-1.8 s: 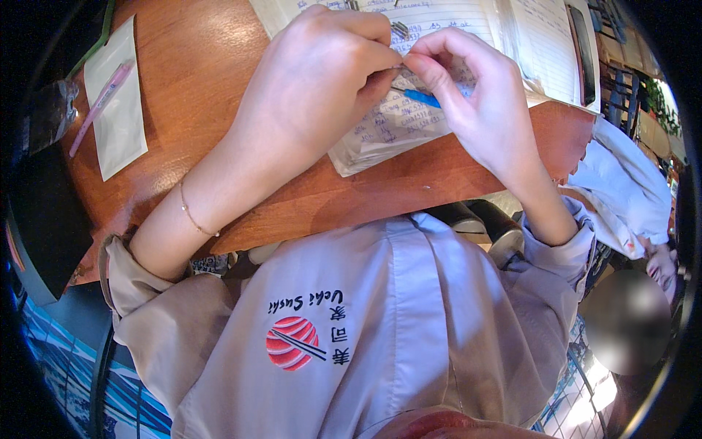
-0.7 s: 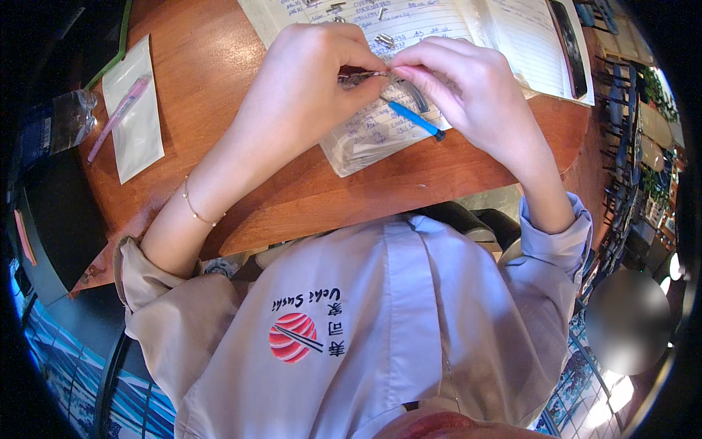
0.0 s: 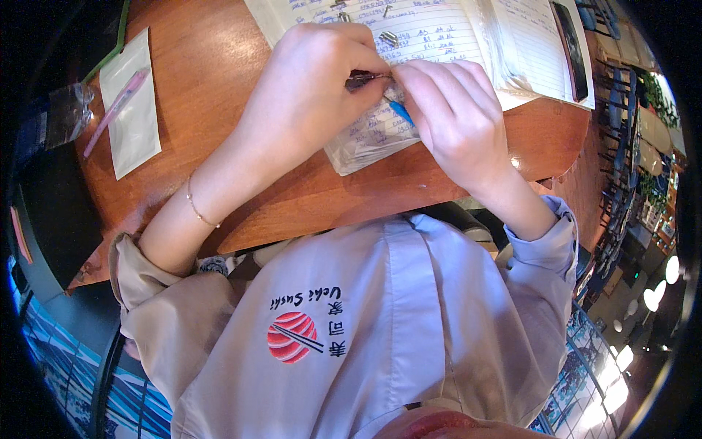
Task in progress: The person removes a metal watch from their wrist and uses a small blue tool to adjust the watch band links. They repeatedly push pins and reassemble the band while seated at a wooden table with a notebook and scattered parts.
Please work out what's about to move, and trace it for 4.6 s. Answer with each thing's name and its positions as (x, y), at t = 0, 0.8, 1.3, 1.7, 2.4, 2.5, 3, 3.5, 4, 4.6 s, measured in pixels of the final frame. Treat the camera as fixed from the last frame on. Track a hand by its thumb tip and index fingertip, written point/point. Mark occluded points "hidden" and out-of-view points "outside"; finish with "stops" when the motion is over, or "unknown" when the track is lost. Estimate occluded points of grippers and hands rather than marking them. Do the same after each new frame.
silver metal wristwatch: (362, 78) (363, 77) (353, 87) (375, 111) (364, 112) (362, 114) (366, 101) (372, 83) (368, 96) (366, 88)
small blue screwdriver: (401, 112) (401, 112) (417, 119) (494, 71) (450, 94) (447, 98) (493, 88) (461, 32) (467, 42) (467, 42)
left hand: (375, 79)/(380, 64) (375, 80)/(375, 63) (370, 83)/(384, 68) (394, 110)/(403, 88) (371, 110)/(378, 89) (368, 113)/(377, 91) (380, 100)/(383, 83) (393, 93)/(381, 88) (380, 107)/(375, 96) (373, 95)/(368, 86)
right hand: (409, 96)/(406, 76) (414, 96)/(405, 71) (409, 132)/(419, 114) (514, 76)/(495, 59) (437, 95)/(430, 87) (435, 99)/(428, 89) (473, 80)/(484, 63) (451, 32)/(462, 23) (599, 420)/outside (534, 432)/(467, 405)

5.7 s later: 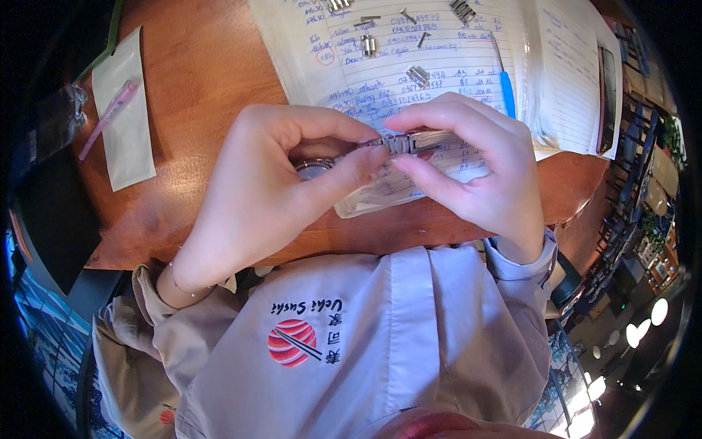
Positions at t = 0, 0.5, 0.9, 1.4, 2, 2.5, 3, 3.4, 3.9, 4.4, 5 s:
silver metal wristwatch: (318, 167) (392, 133) (396, 135) (401, 133) (399, 132) (339, 184) (345, 215) (344, 230) (343, 230) (342, 213) (338, 200)
left hand: (377, 161)/(373, 141) (366, 152)/(374, 129) (366, 153)/(381, 127) (382, 146)/(384, 127) (386, 137)/(392, 136) (396, 135)/(397, 166) (385, 135)/(413, 161) (395, 138)/(427, 193) (404, 146)/(418, 217) (394, 131)/(405, 196) (392, 131)/(415, 185)
right hand: (402, 160)/(397, 122) (411, 140)/(399, 124) (407, 141)/(402, 127) (407, 139)/(405, 125) (414, 136)/(404, 112) (415, 144)/(402, 121) (439, 158)/(427, 127) (443, 187)/(438, 147) (430, 187)/(431, 145) (420, 163)/(424, 124) (437, 139)/(434, 121)

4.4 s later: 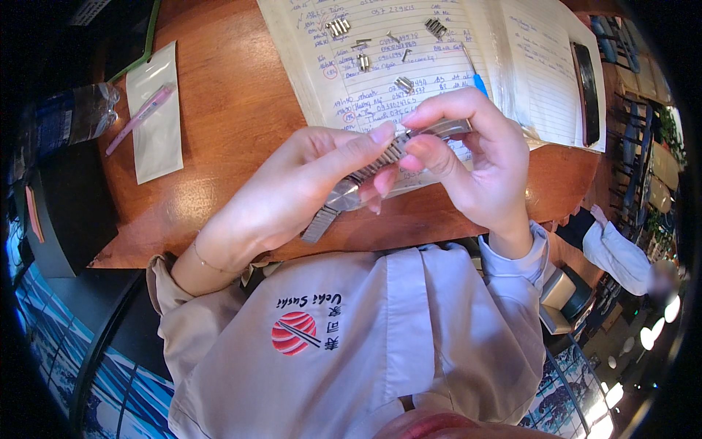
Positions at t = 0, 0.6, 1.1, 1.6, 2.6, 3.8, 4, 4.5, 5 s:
silver metal wristwatch: (346, 191) (342, 182) (394, 135) (388, 126) (376, 160) (351, 188) (347, 193) (345, 184) (327, 120)
small blue screwdriver: (477, 80) (477, 80) (477, 80) (477, 79) (508, 158) (469, 204) (463, 215) (436, 227) (529, 134)
left hand: (383, 120)/(398, 179) (383, 122)/(408, 173) (383, 140)/(404, 154) (377, 127)/(399, 145) (381, 133)/(407, 177) (380, 132)/(419, 148) (381, 134)/(417, 151) (364, 139)/(368, 184) (334, 88)/(360, 107)
right hand: (406, 145)/(407, 116) (418, 125)/(415, 113) (412, 140)/(418, 122) (475, 72)/(494, 68) (500, 197)/(464, 137) (410, 215)/(420, 166) (404, 221)/(415, 173) (379, 212)/(393, 184) (483, 107)/(512, 87)

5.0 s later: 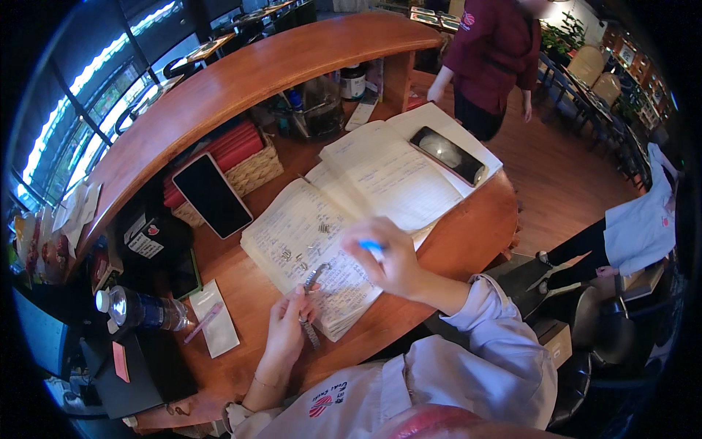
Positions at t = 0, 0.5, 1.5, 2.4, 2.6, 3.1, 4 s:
silver metal wristwatch: (305, 302) (299, 303) (278, 310) (271, 300) (269, 303) (282, 304) (289, 307)
small blue screwdriver: (371, 246) (363, 225) (355, 223) stops
left hand: (298, 285)/(319, 289) (293, 282)/(313, 280) (268, 285)/(287, 283) (264, 279)/(280, 277) (262, 281)/(277, 281) (273, 284)/(293, 282) (285, 278)/(309, 281)
right hand: (343, 255)/(346, 236) (361, 231)/(366, 216) (560, 168)/(625, 127) (631, 148)/(654, 150) (629, 185)/(662, 173) (512, 335)/(514, 341) (343, 243)/(335, 226)

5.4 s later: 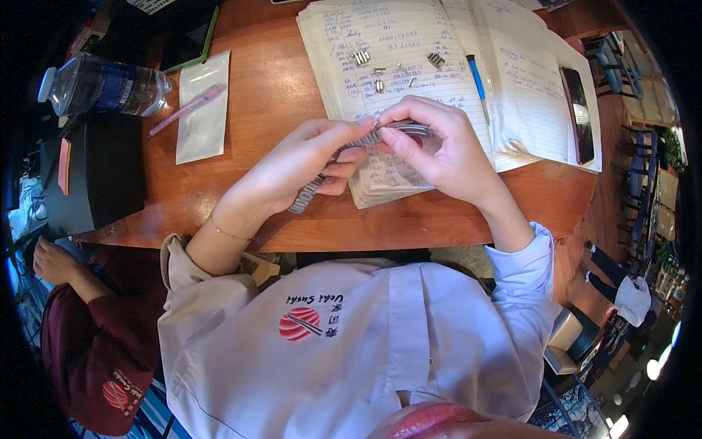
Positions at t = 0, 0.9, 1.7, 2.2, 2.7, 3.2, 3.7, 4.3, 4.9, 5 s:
silver metal wristwatch: (335, 159) (330, 150) (320, 133) (321, 128) (308, 125) (313, 130) (314, 131) (316, 127) (318, 133) (320, 138)
left hand: (372, 119)/(366, 155) (360, 101)/(375, 131) (332, 75)/(364, 90) (327, 74)/(363, 85) (303, 58)/(347, 67) (322, 63)/(358, 84) (325, 63)/(363, 84) (324, 62)/(359, 82) (327, 66)/(365, 91) (335, 74)/(376, 100)
right hand: (383, 134)/(380, 126) (390, 125)/(383, 96) (343, 166)/(343, 150) (364, 145)/(355, 135) (346, 206)/(324, 189) (348, 209)/(332, 202) (350, 211)/(356, 202) (341, 209)/(363, 189) (364, 206)/(372, 192) (386, 183)/(394, 167)

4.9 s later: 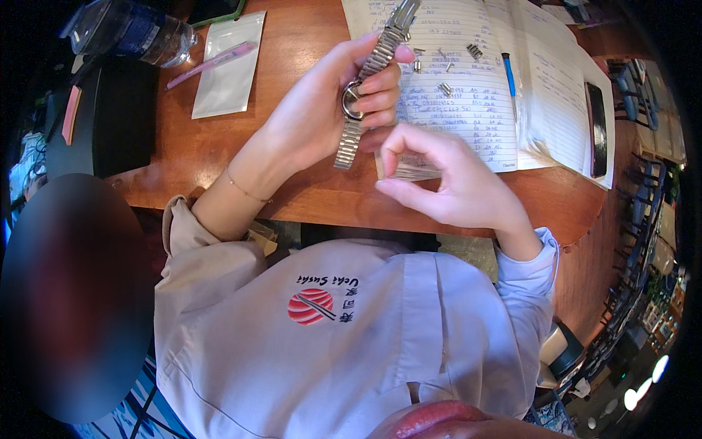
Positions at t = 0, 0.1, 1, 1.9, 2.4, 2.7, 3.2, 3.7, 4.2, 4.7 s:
silver metal wristwatch: (353, 100) (355, 105) (380, 117) (381, 70) (391, 70) (401, 64) (407, 48) (414, 74) (434, 124) (438, 128)
left hand: (373, 34)/(409, 65) (380, 43)/(418, 76) (403, 75)/(419, 119) (380, 79)/(406, 56) (374, 90)/(387, 65) (377, 96)/(383, 88) (375, 68)/(399, 75) (389, 91)/(406, 107) (390, 101)/(386, 129) (325, 123)/(327, 101)
right hand: (388, 183)/(399, 169) (416, 162)/(427, 146) (438, 109)/(439, 96) (420, 110)/(412, 91) (435, 104)/(420, 86) (448, 90)/(434, 72) (443, 89)/(431, 76) (462, 100)/(453, 86) (496, 126)/(483, 128) (481, 136)/(488, 114)

